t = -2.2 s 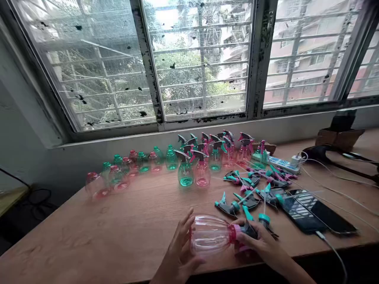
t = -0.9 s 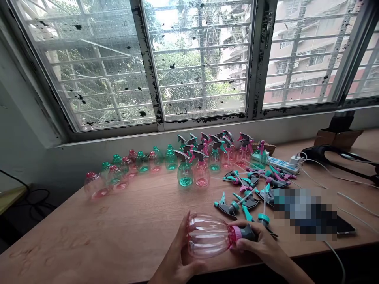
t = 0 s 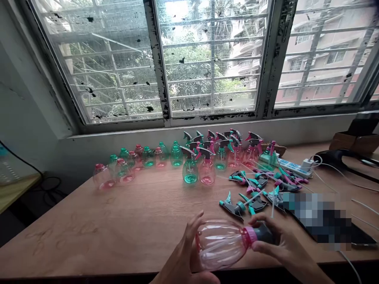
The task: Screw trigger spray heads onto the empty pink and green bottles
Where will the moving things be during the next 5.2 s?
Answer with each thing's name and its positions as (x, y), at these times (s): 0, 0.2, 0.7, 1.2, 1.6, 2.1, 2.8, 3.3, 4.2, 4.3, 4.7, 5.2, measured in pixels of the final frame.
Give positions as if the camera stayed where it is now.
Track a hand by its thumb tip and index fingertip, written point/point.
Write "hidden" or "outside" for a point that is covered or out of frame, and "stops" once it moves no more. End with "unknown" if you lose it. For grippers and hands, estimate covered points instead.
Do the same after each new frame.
pink bottle with grey and pink spray head: (229, 243) (243, 196) (226, 160) (222, 165) stops
clear pink bottle: (125, 171) (125, 171) (125, 171) (125, 171) (125, 171) (133, 178) (172, 206) (181, 213) (203, 223) (203, 221) (204, 223) (206, 224)
grey and pink trigger spray head: hidden hidden hidden hidden hidden hidden hidden hidden (237, 227) (239, 227) (241, 231) (245, 234)
left hand: outside/(200, 221) (210, 264)/(197, 214) (211, 268)/(206, 220) (204, 243)/(199, 212) (123, 169)/(116, 165) (138, 170)/(135, 166) (179, 204)/(171, 192) (187, 230)/(174, 201) (197, 238)/(192, 207) (195, 230)/(188, 203) (200, 238)/(190, 204) (204, 243)/(192, 204)
right hand: (251, 245)/(250, 228) (263, 204)/(265, 193) (229, 159)/(235, 156) (216, 153)/(220, 150) (244, 150)/(248, 147) (270, 201)/(265, 193) (246, 187)/(241, 180) unknown

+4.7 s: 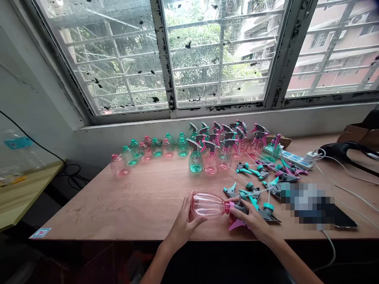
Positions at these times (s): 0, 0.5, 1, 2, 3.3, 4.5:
left hand: (205, 216)/(196, 190) (209, 220)/(198, 190) (208, 216)/(198, 190) (211, 223)/(195, 191) stops

